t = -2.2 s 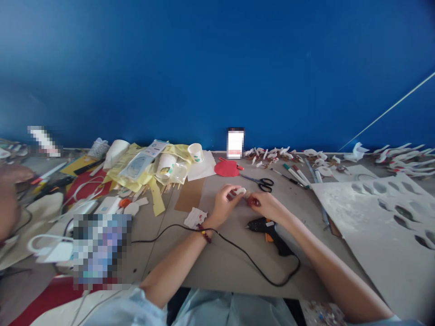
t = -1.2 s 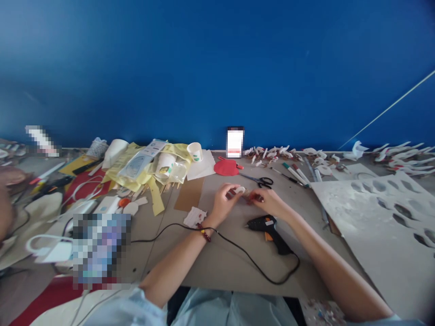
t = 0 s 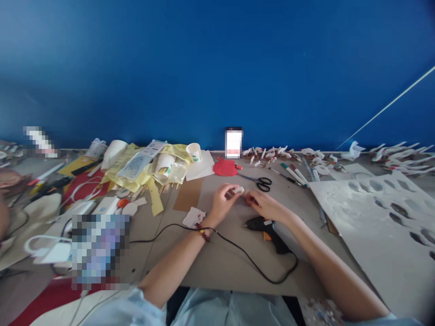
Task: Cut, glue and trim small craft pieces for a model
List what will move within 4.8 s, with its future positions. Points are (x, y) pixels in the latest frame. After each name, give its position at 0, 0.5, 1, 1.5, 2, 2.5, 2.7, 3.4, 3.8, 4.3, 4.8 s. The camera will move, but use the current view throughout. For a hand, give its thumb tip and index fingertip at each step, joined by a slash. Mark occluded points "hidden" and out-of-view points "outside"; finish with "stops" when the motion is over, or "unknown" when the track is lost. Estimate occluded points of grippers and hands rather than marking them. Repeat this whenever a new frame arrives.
left hand: (241, 192)/(239, 188) (240, 192)/(239, 187) (240, 192)/(239, 187) (240, 193)/(239, 188) (244, 194)/(244, 188) (245, 196)/(246, 190) (245, 196)/(246, 190) stops
right hand: (251, 201)/(248, 203) (248, 196)/(244, 193) (252, 193)/(253, 194) (254, 191)/(251, 192) (249, 196)/(248, 184) (250, 198)/(248, 184) (250, 198)/(248, 184) (251, 196)/(249, 185) (249, 197)/(248, 185) stops

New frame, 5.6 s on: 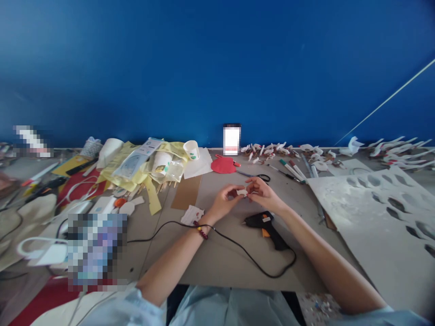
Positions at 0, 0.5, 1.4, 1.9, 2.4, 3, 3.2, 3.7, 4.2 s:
right hand: (247, 197)/(247, 183) (247, 197)/(246, 183) (249, 192)/(248, 182) (249, 190)/(249, 181) (246, 192)/(246, 183) (258, 188)/(254, 189) (257, 188)/(252, 189) (255, 183)/(256, 195) (251, 189)/(250, 188)

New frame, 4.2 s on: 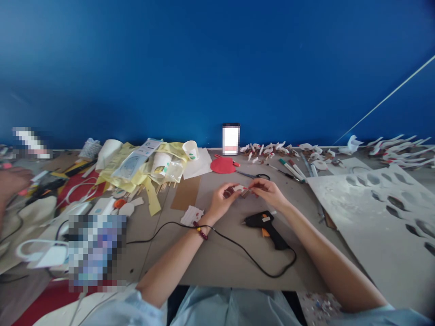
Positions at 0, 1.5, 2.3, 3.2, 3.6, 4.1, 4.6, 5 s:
small white craft figure: (239, 188) (239, 189) (241, 189) (238, 188) (231, 185) (225, 188) hidden hidden
left hand: (241, 191)/(239, 185) (242, 191)/(239, 186) (238, 188)/(240, 188) (237, 187)/(239, 189) (232, 188)/(234, 185) (227, 189)/(228, 184) (236, 196)/(241, 188) (240, 201)/(245, 195)
right hand: (251, 188)/(249, 188) (255, 180)/(255, 186) (244, 193)/(245, 189) (248, 190)/(246, 190) (256, 187)/(257, 193) (251, 183)/(249, 186) (258, 177)/(258, 187) (254, 181)/(254, 182)

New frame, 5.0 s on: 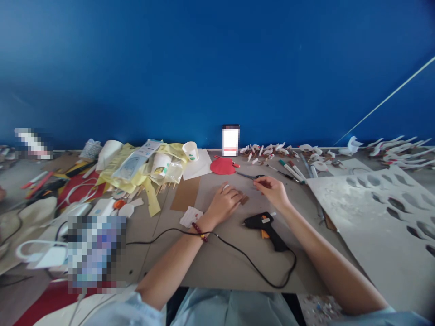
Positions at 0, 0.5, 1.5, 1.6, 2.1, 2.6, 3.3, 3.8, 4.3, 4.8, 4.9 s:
black-handled scissors: (254, 178) (255, 179) (256, 181) (255, 181) (253, 185) (249, 192) stops
small brown cardboard piece: (243, 198) (241, 200) (232, 186) (231, 186) (229, 182) (231, 183) stops
left hand: (239, 202)/(245, 196) (242, 205)/(244, 192) (229, 185)/(228, 182) (229, 185)/(228, 182) (226, 182)/(223, 179) (227, 184)/(225, 181) stops
right hand: (254, 182)/(254, 183) (259, 179)/(257, 181) (261, 185)/(260, 184) (261, 186)/(260, 185) (249, 191)/(251, 190) (245, 200)/(251, 200) (245, 201)/(252, 201) (245, 202)/(255, 202) stops

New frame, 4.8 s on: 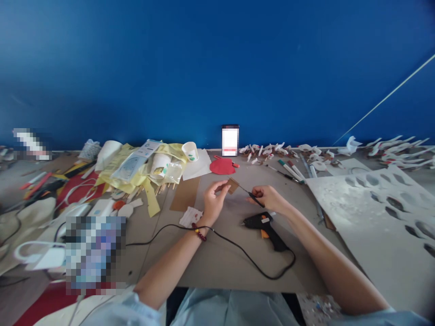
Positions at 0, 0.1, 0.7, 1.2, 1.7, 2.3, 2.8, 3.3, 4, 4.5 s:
black-handled scissors: (247, 192) (247, 192) (248, 192) (250, 188) (256, 183) (248, 174) (239, 166) (232, 159) (249, 177) (247, 176)
small brown cardboard piece: (232, 186) (232, 186) (232, 186) (228, 186) (222, 186) (231, 197) stops
left hand: (229, 185)/(228, 182) (229, 185)/(227, 182) (229, 185)/(228, 183) (227, 184)/(225, 181) (220, 180)/(220, 179) (231, 191)/(234, 189) (222, 186)/(226, 184) (220, 185)/(224, 184) (238, 195)/(237, 183) (231, 189)/(230, 190)
right hand: (245, 200)/(256, 201) (245, 201)/(257, 201) (246, 200)/(258, 204) (246, 195)/(253, 199) (251, 195)/(252, 190) (247, 182)/(250, 180) unknown

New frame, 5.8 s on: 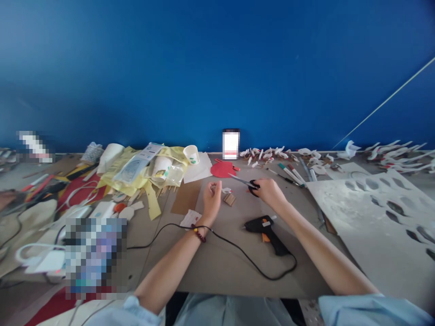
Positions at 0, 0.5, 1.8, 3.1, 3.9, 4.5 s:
thin brown cardboard sliver: hidden (221, 185) (235, 186) stops
right hand: (250, 189)/(253, 190) (252, 190)/(251, 187) (240, 190)/(239, 189) (244, 187)/(242, 187) (241, 184)/(237, 181) (243, 185)/(239, 185)

